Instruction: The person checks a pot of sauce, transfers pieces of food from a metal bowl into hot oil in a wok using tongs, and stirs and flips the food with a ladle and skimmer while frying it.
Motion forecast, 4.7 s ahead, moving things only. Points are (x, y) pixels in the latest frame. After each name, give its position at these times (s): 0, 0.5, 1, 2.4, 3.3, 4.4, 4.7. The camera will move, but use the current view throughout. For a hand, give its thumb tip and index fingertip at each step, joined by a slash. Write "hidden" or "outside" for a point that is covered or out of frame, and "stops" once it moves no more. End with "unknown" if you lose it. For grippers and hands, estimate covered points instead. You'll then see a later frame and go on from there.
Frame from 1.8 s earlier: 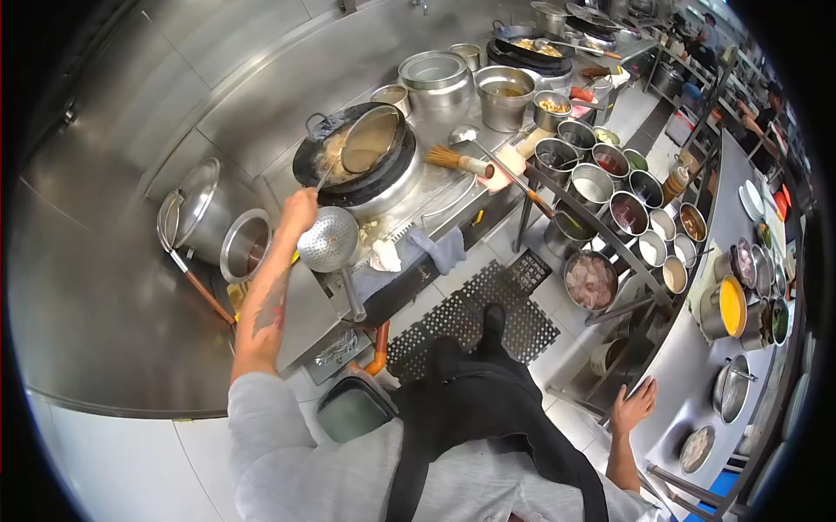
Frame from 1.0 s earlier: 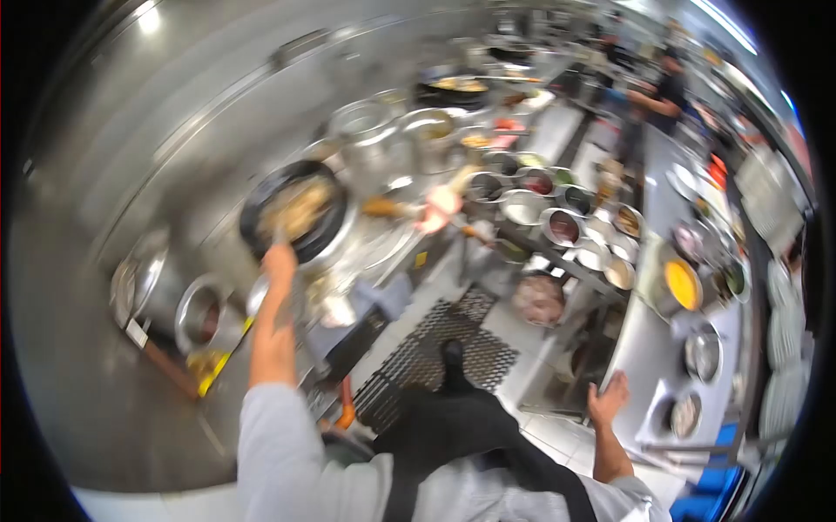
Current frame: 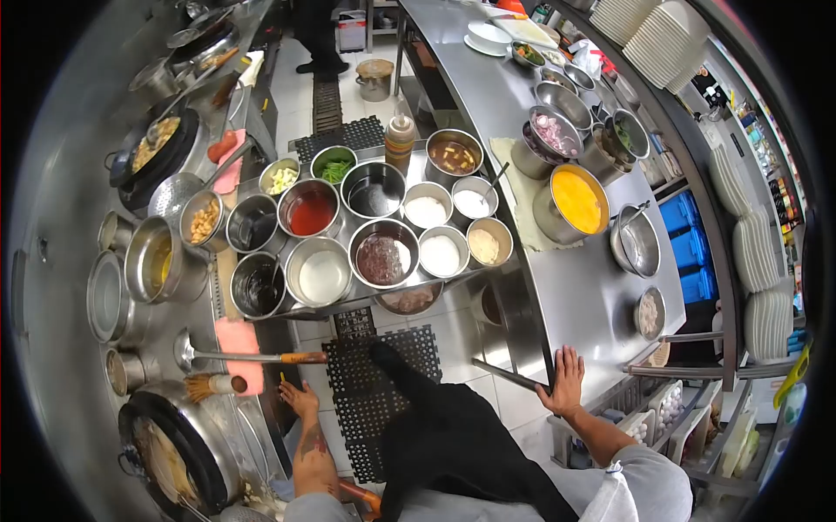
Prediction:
steel pot of brown sauce with green stalks: (453, 155) (453, 155) (456, 154) (473, 112) (466, 118) (447, 149) (432, 161)
left hand: (303, 380)/(279, 381) (340, 402)/(335, 394) (334, 405)/(335, 407) (372, 281)/(365, 286) (346, 322)/(344, 319) (313, 404)/(307, 395) outside
right hand: (541, 386)/(563, 352) (523, 375)/(549, 344) (477, 153)/(483, 153) (521, 80)/(525, 78) (603, 66)/(602, 59) (475, 161)/(472, 156) (417, 154)/(424, 144)

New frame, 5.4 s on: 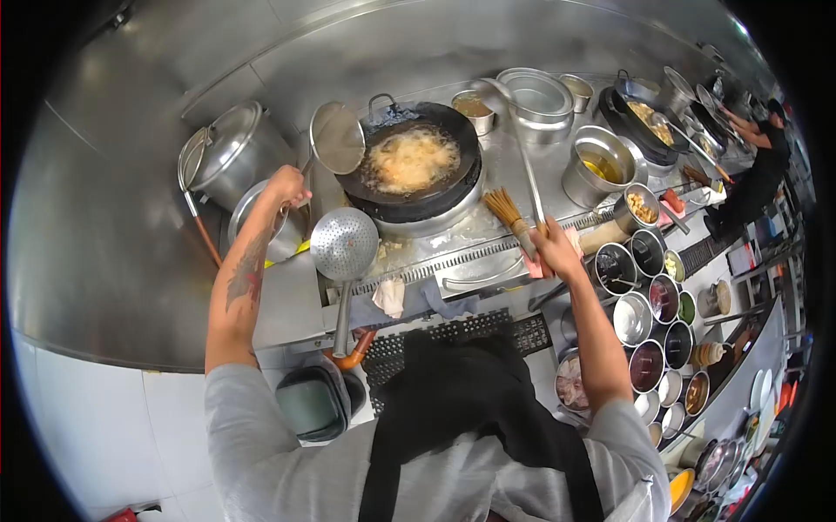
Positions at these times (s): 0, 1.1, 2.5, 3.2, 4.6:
wire mesh skimmer: (336, 138) (398, 164) (408, 153) (398, 143) (256, 220)
long steel ladle with wooden grip: (526, 163) (471, 146) (454, 147) (447, 133) (550, 248)
left hand: (301, 179)/(303, 182) (367, 208)/(373, 217) (398, 204)/(403, 203) (384, 211)/(390, 211) (247, 289)/(254, 287)
right hand: (532, 232)/(538, 226) (493, 212)/(499, 205) (464, 196)/(468, 193) (464, 190)/(467, 187) (519, 351)/(528, 347)

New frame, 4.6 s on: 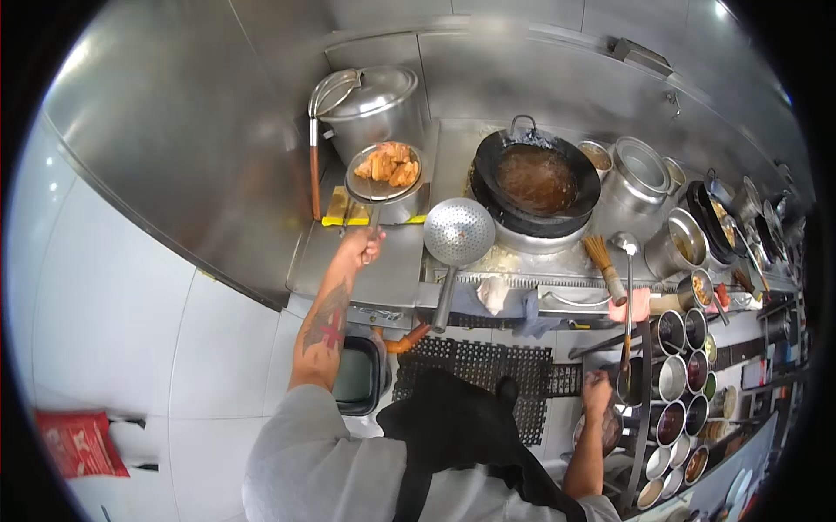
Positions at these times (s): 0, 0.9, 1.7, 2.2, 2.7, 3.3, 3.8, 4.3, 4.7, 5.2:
wire mesh skimmer: (384, 175) (505, 109) hidden (689, 513) (434, 127) (546, 187) (604, 140) (634, 149) (393, 168) (390, 169)
left hand: (373, 231)/(380, 233) (413, 237)/(417, 223) outside (619, 521)/(621, 521) (396, 186)/(401, 187) (500, 189)/(503, 196) (590, 170)/(586, 175) (598, 185)/(596, 182) (364, 235)/(372, 238) (351, 231)/(343, 232)
right hand: (590, 374)/(597, 373) (503, 482)/(506, 477) outside outside (525, 426)/(525, 420) (559, 365)/(557, 362) (590, 325)/(588, 324) (558, 389)/(560, 385) (559, 399)/(555, 399) (528, 453)/(530, 451)

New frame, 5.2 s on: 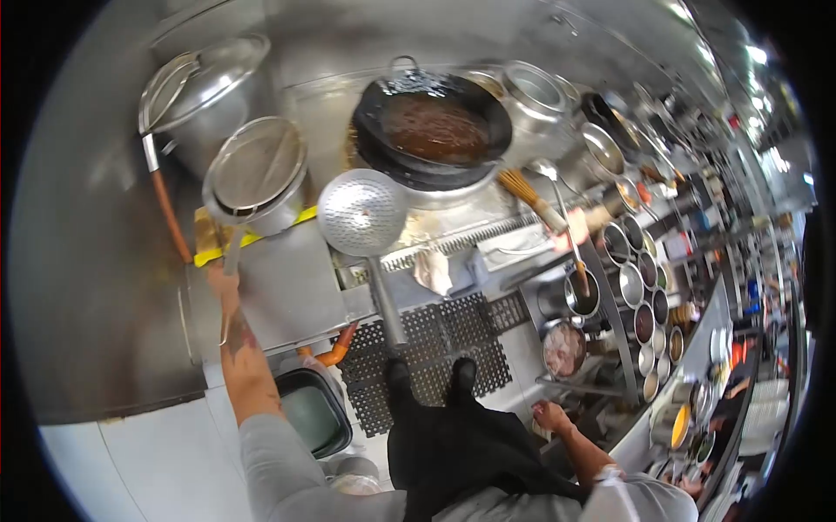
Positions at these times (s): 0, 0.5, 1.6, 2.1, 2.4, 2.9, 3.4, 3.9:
metal tongs: hidden (527, 390) outside (612, 509) (652, 440) (584, 186) (495, 92) (529, 114)
small metal bowl of white battered pieces: outside outside (614, 513) (606, 462) (629, 390) (543, 174) (417, 187) (455, 153)
left hand: (233, 260)/(224, 264) (505, 450)/(504, 443) (614, 504)/(613, 504) (597, 452)/(598, 449) (603, 394)/(606, 386) (510, 201)/(509, 204) (401, 224)/(401, 217) (436, 188)/(436, 189)
right hand: (536, 411)/(535, 407) (550, 443)/(544, 429) outside (596, 520)/(599, 516) (645, 457)/(649, 448) (612, 205)/(616, 211) (520, 96)/(519, 100) (553, 117)/(553, 111)

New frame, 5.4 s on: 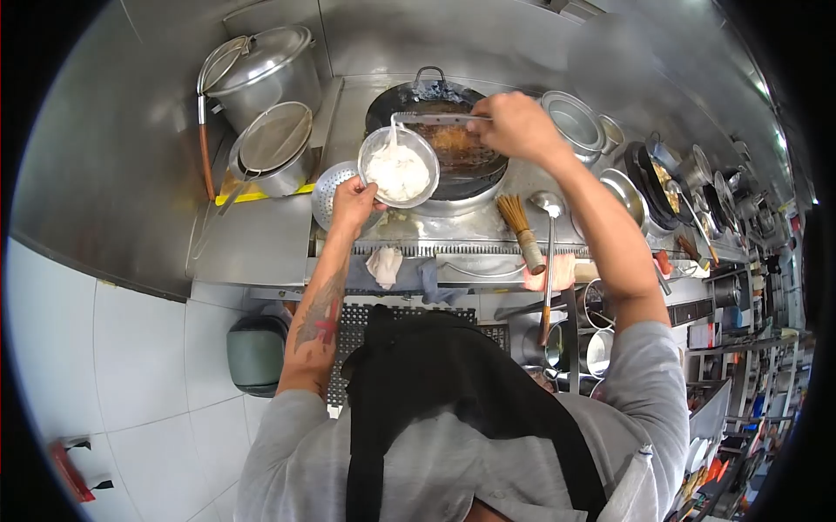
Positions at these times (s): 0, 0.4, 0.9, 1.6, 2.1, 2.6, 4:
metal tongs: (440, 119) (444, 85) (440, 117) (458, 142) (434, 152) (458, 95) (463, 126)
small metal bowl of white battered pieces: (398, 167) (365, 176) (378, 155) (363, 187) (398, 149) (366, 177) (352, 187)
left hand: (376, 185)/(381, 183) (348, 196)/(352, 193) (355, 183)/(361, 179) (343, 206)/(347, 204) (378, 177)/(380, 179) (352, 196)/(354, 194) (334, 209)/(339, 207)
right hand: (473, 125)/(478, 117) (470, 88)/(476, 82) (464, 117)/(476, 112) (476, 143)/(481, 140) (465, 155)/(480, 146) (485, 102)/(493, 98) (484, 127)/(491, 124)

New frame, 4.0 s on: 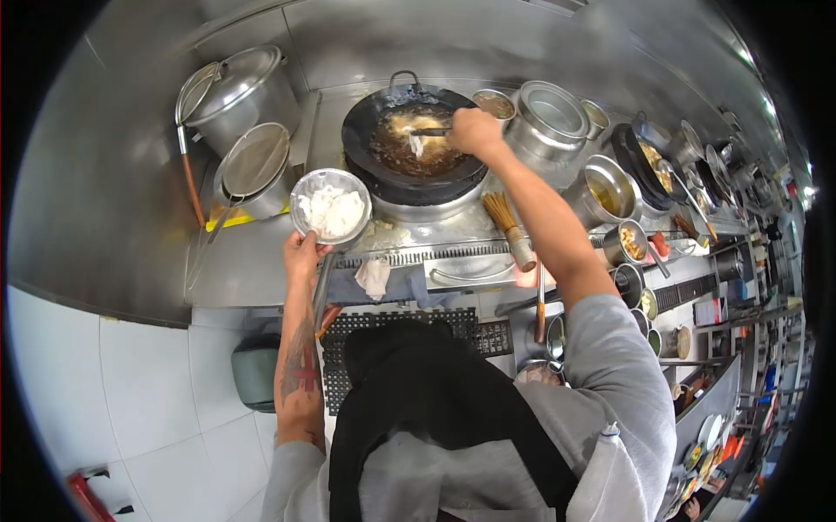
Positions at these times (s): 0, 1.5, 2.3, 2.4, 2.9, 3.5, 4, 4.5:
metal tongs: (432, 132) (419, 115) (456, 106) (454, 129) (462, 139) (438, 143) (440, 113) (473, 104)
small metal bowl of white battered pieces: (329, 206) (336, 187) (374, 186) (371, 187) (394, 153) (344, 178) (359, 170) (392, 154)
left hand: (314, 230)/(319, 227) (318, 214)/(324, 210) (355, 209)/(359, 206) (354, 211)/(358, 207) (369, 170)/(371, 172) (328, 195)/(331, 198) (339, 191)/(343, 189) (373, 167)/(375, 168)
right hand: (453, 131)/(461, 127) (446, 126)/(463, 120) (483, 110)/(485, 107) (471, 122)/(475, 119) (483, 142)/(493, 133) (460, 137)/(469, 129) (469, 130)/(483, 124) (501, 112)/(509, 120)

